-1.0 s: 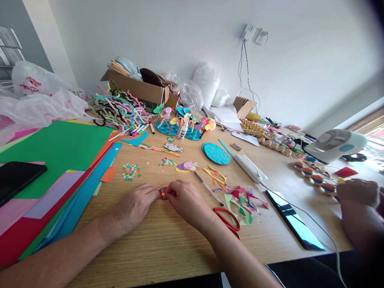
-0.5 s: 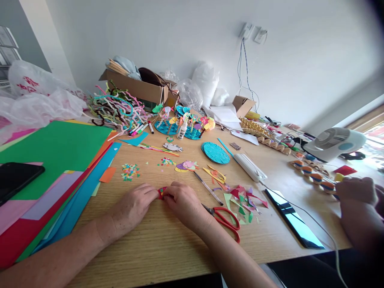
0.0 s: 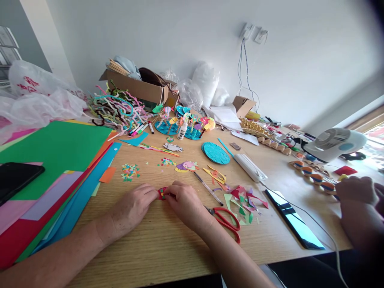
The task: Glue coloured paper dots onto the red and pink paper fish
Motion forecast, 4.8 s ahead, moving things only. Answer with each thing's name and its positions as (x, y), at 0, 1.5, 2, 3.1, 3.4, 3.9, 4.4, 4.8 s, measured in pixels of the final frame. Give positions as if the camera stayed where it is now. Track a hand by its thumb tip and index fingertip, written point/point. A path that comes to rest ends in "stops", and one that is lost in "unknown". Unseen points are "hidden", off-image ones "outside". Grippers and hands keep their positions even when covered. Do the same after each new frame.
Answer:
red and pink paper fish: (163, 193) (166, 193) (165, 193) (169, 192) stops
left hand: (146, 198)/(158, 204) (147, 197)/(158, 203) (147, 197)/(158, 202) (146, 189)/(158, 193) (147, 189)/(159, 194) (146, 193)/(159, 200) stops
right hand: (168, 196)/(163, 199) (176, 189)/(171, 193) (173, 194)/(167, 197) (190, 182)/(186, 185) (189, 183)/(184, 187) (186, 188)/(181, 191) (183, 190)/(178, 192) (184, 191)/(181, 192)

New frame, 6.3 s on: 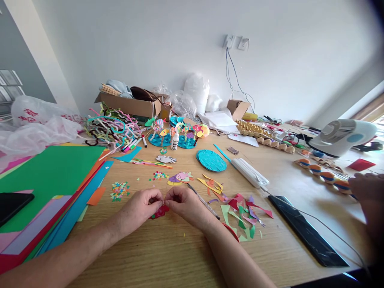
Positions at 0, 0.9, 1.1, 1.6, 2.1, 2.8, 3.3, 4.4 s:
red and pink paper fish: (160, 210) (160, 210) (160, 210) (151, 212) stops
yellow paper dot: (164, 202) (162, 205) (163, 205) (155, 207) (154, 208) (155, 208) (155, 207) hidden
left hand: (163, 202)/(161, 209) (156, 206)/(156, 211) (139, 208)/(146, 213) (136, 214)/(149, 220) stops
right hand: (167, 204)/(167, 207) (165, 208)/(166, 210) (166, 206)/(166, 209) (159, 208)/(158, 209) (157, 208)/(157, 210) (156, 208)/(158, 208) (159, 205)/(159, 206) (158, 207)/(156, 210)

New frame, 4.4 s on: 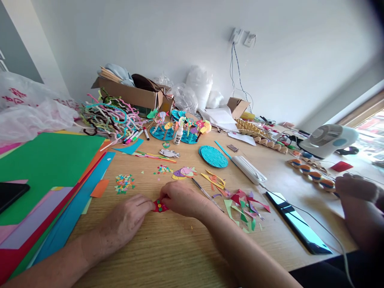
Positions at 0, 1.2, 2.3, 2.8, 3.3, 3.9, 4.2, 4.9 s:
left hand: (144, 207)/(156, 215) (145, 210)/(156, 216) (144, 208)/(156, 214) (143, 199)/(151, 203) (165, 175)/(165, 177) (165, 174)/(163, 178) stops
right hand: (166, 200)/(162, 203) (173, 167)/(169, 167) (164, 166)/(162, 168) (168, 169)/(166, 172) (168, 174)/(168, 177) (172, 176)/(167, 175) (169, 175)/(167, 176) (169, 176)/(167, 177)

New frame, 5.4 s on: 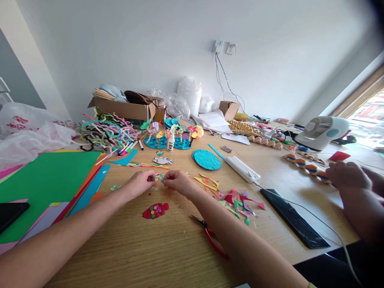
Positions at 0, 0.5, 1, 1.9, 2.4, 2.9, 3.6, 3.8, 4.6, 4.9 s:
blue paper dot: (163, 179) (160, 181) (161, 192) (160, 202) (155, 207) (155, 208) (155, 208) (155, 208) hidden hidden
left hand: (154, 184)/(155, 184) (158, 183)/(158, 186) (159, 192)/(158, 197) (139, 215)/(148, 221) (136, 219)/(151, 218) stops
right hand: (165, 184)/(163, 185) (163, 186)/(162, 188) (165, 192)/(164, 194) (166, 200)/(162, 203) (159, 209)/(158, 212) (158, 209)/(158, 212) (158, 208)/(159, 209) (160, 206)/(158, 208) (158, 207)/(154, 209) (158, 207)/(153, 210)

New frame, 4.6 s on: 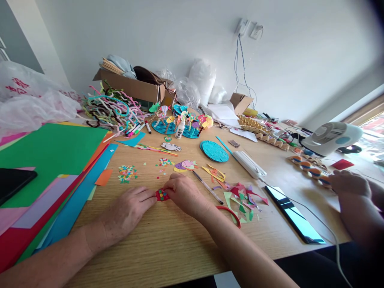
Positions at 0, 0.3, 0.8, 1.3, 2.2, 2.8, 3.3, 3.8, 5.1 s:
left hand: (150, 200)/(159, 201) (149, 200)/(159, 202) (149, 200)/(159, 202) (150, 201)/(159, 201) (148, 200)/(160, 201) (147, 200)/(159, 201) (146, 200)/(159, 201) (140, 202)/(159, 201) (142, 202)/(156, 209)
right hand: (166, 190)/(162, 192) (167, 190)/(161, 192) (168, 189)/(162, 191) (168, 192)/(163, 195) (169, 192)/(163, 195) (170, 191)/(165, 194) (169, 192)/(165, 195) (177, 185)/(170, 188) (169, 165)/(166, 167)

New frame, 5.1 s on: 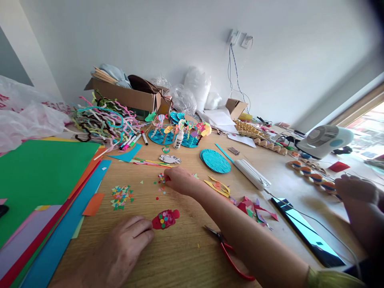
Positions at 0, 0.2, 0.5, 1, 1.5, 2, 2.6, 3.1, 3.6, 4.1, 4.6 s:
small coloured paper dot: hidden hidden (171, 190) (167, 222) (173, 218) (171, 222) (168, 234) (174, 237) (181, 230) (169, 220) hidden
left hand: (139, 238)/(156, 243) (139, 238)/(157, 241) (144, 223)/(153, 218) (172, 226)/(172, 225) (177, 217)/(173, 220) (174, 223)/(168, 227) (172, 238)/(165, 242) (177, 243)/(172, 246) (152, 240)/(151, 250) (147, 239)/(147, 253) (146, 240)/(150, 253)
right hand: (169, 182)/(166, 183) (170, 181)/(168, 182) (173, 192)/(174, 194) (170, 228)/(172, 227) (172, 222)/(176, 223) (187, 233)/(190, 234) (202, 233)/(193, 233) (178, 246)/(175, 249) (187, 231)/(183, 238) (174, 222)/(172, 224) (172, 223)/(169, 224)

